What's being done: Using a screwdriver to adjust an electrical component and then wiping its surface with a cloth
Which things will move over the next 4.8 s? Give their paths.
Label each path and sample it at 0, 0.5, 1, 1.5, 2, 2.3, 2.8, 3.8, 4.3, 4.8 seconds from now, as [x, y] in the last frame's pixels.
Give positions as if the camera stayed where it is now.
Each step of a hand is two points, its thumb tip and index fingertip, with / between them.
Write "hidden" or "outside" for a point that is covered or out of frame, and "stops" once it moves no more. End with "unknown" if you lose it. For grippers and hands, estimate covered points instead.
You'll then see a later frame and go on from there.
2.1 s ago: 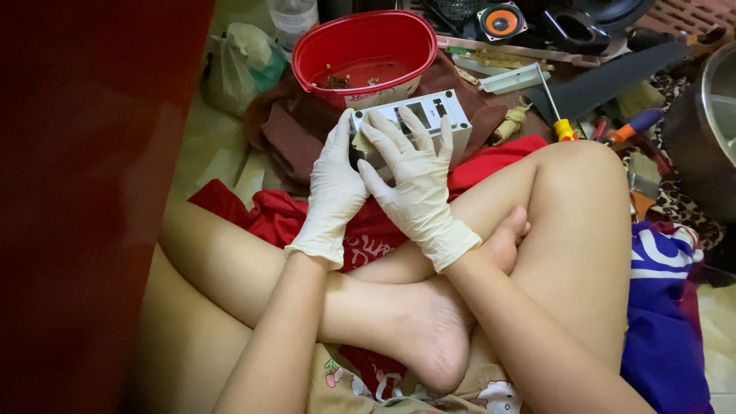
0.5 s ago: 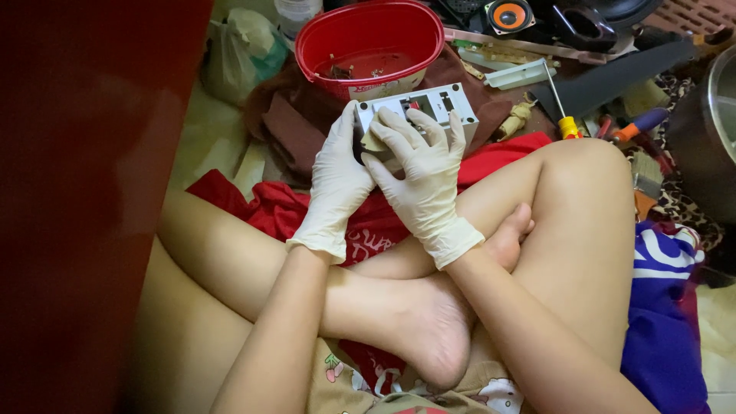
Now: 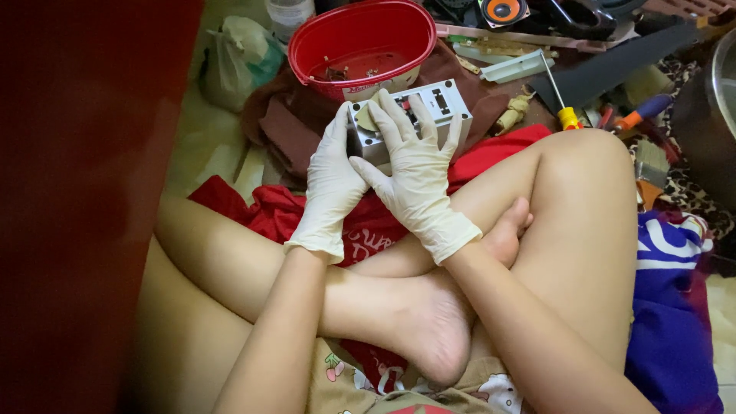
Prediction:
small beige wiping pad: [370, 118] [365, 145] [356, 133] [380, 123] [359, 126] [359, 112] [363, 113] [366, 117] [420, 87] [369, 115]
right hand: [350, 161]/[370, 103] [349, 158]/[360, 129] [355, 156]/[354, 118] [349, 152]/[382, 109] [354, 154]/[355, 108] [352, 155]/[356, 94] [364, 153]/[364, 91] [360, 155]/[367, 102] [368, 150]/[429, 71] [366, 151]/[370, 100]

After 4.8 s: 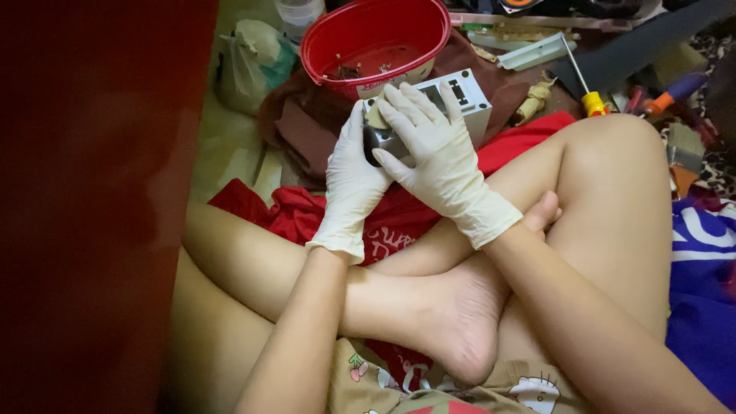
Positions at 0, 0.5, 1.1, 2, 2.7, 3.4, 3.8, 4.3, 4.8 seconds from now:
small beige wiping pad: [379, 116] [374, 123] [386, 128] [380, 135] [379, 114] [391, 101] [388, 127] [373, 123] [389, 112]
right hand: [377, 153]/[379, 100] [371, 150]/[372, 108] [368, 155]/[382, 115] [365, 156]/[377, 123] [373, 154]/[379, 99] [379, 152]/[397, 86] [370, 150]/[390, 113] [369, 151]/[371, 104] [375, 155]/[389, 95]

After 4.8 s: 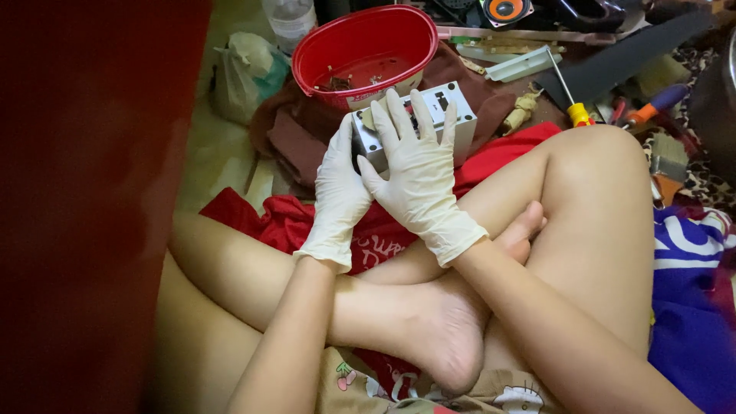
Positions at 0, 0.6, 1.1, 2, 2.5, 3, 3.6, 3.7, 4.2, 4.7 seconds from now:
silver speaker box: [414, 128] [413, 126] [412, 128] [412, 129] [413, 127] [414, 127] [414, 130] [414, 130] [421, 131] [430, 141]
small beige wiping pad: [373, 121] [376, 141] [363, 130] [359, 131] [370, 127] [366, 130] [367, 133] [369, 146] [523, 104] [526, 108]
left hand: [388, 167]/[351, 117] [393, 166]/[353, 114] [390, 161]/[355, 116] [390, 160]/[356, 116] [394, 164]/[353, 116] [386, 160]/[354, 117] [392, 164]/[356, 119] [398, 166]/[359, 119] [420, 166]/[340, 98] [432, 172]/[377, 121]
right hand: [361, 162]/[372, 104] [351, 156]/[370, 127] [357, 158]/[360, 117] [359, 160]/[354, 121] [358, 157]/[367, 114] [358, 156]/[363, 113] [357, 159]/[360, 118] [356, 160]/[361, 129] [519, 91]/[519, 91] [551, 92]/[545, 91]

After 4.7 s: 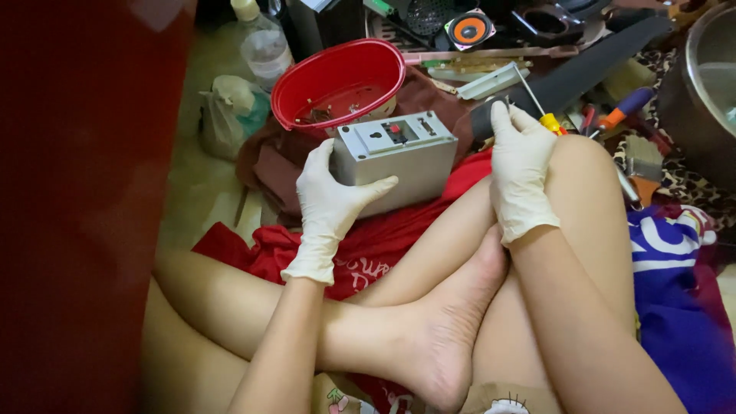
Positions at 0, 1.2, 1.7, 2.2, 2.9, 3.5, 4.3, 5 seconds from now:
silver speaker box: [394, 159] [335, 192] [342, 190] [342, 192] [345, 188] [349, 182] [353, 185] [360, 183]
small beige wiping pad: [485, 120] [329, 185] [316, 201] [313, 207] [302, 205] hidden hidden hidden
left hand: [398, 189]/[343, 143] [284, 162]/[304, 196] [291, 166]/[309, 198] [291, 168]/[310, 200] [265, 171]/[312, 203] [266, 173]/[311, 205] [292, 177]/[319, 202] [301, 186]/[318, 198]
right hand: [506, 104]/[502, 103] [324, 222]/[328, 171] [312, 255]/[307, 196] [313, 257]/[302, 203] [295, 273]/[291, 209] [275, 226]/[277, 177] [286, 212]/[286, 168] [257, 214]/[262, 170]

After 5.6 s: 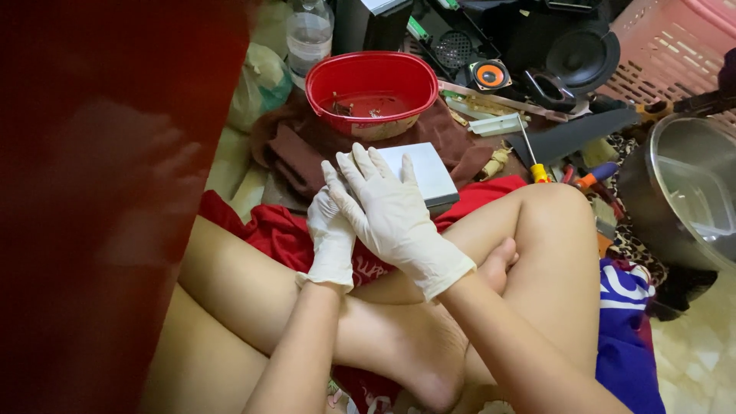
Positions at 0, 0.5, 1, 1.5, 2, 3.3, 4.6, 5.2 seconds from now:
small beige wiping pad: hidden hidden hidden hidden hidden [371, 166] [403, 177] [420, 173]
left hand: [340, 187]/[349, 199] [340, 183]/[351, 198] [336, 175]/[350, 198] [332, 167]/[351, 200] [334, 166]/[351, 200] [346, 163]/[352, 199] [352, 164]/[348, 199] [352, 164]/[348, 197]
right hand: [329, 197]/[332, 157] [330, 203]/[337, 163] [340, 217]/[347, 178] [354, 237]/[357, 191] [334, 199]/[338, 161] [363, 190]/[368, 158] [398, 202]/[400, 170] [417, 194]/[416, 164]

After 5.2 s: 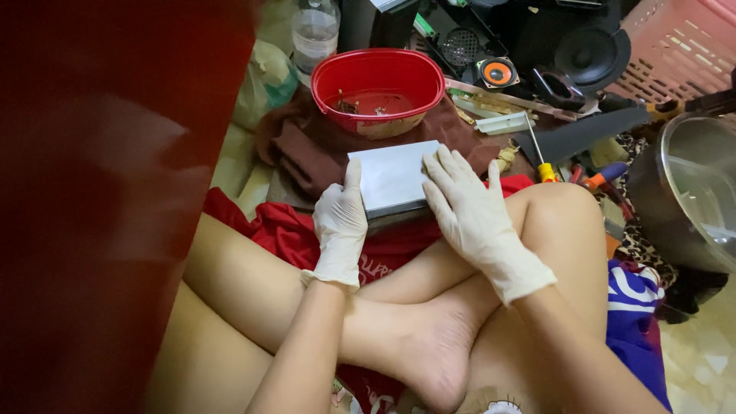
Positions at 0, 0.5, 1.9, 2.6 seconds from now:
silver speaker box: [406, 185] [408, 184] [402, 182] [400, 157]
left hand: [360, 159]/[354, 192] [359, 159]/[358, 196] [391, 165]/[369, 192] [429, 179]/[385, 131]
right hand: [426, 190]/[425, 160] [361, 216]/[365, 179] [400, 173]/[395, 148] [448, 162]/[443, 135]

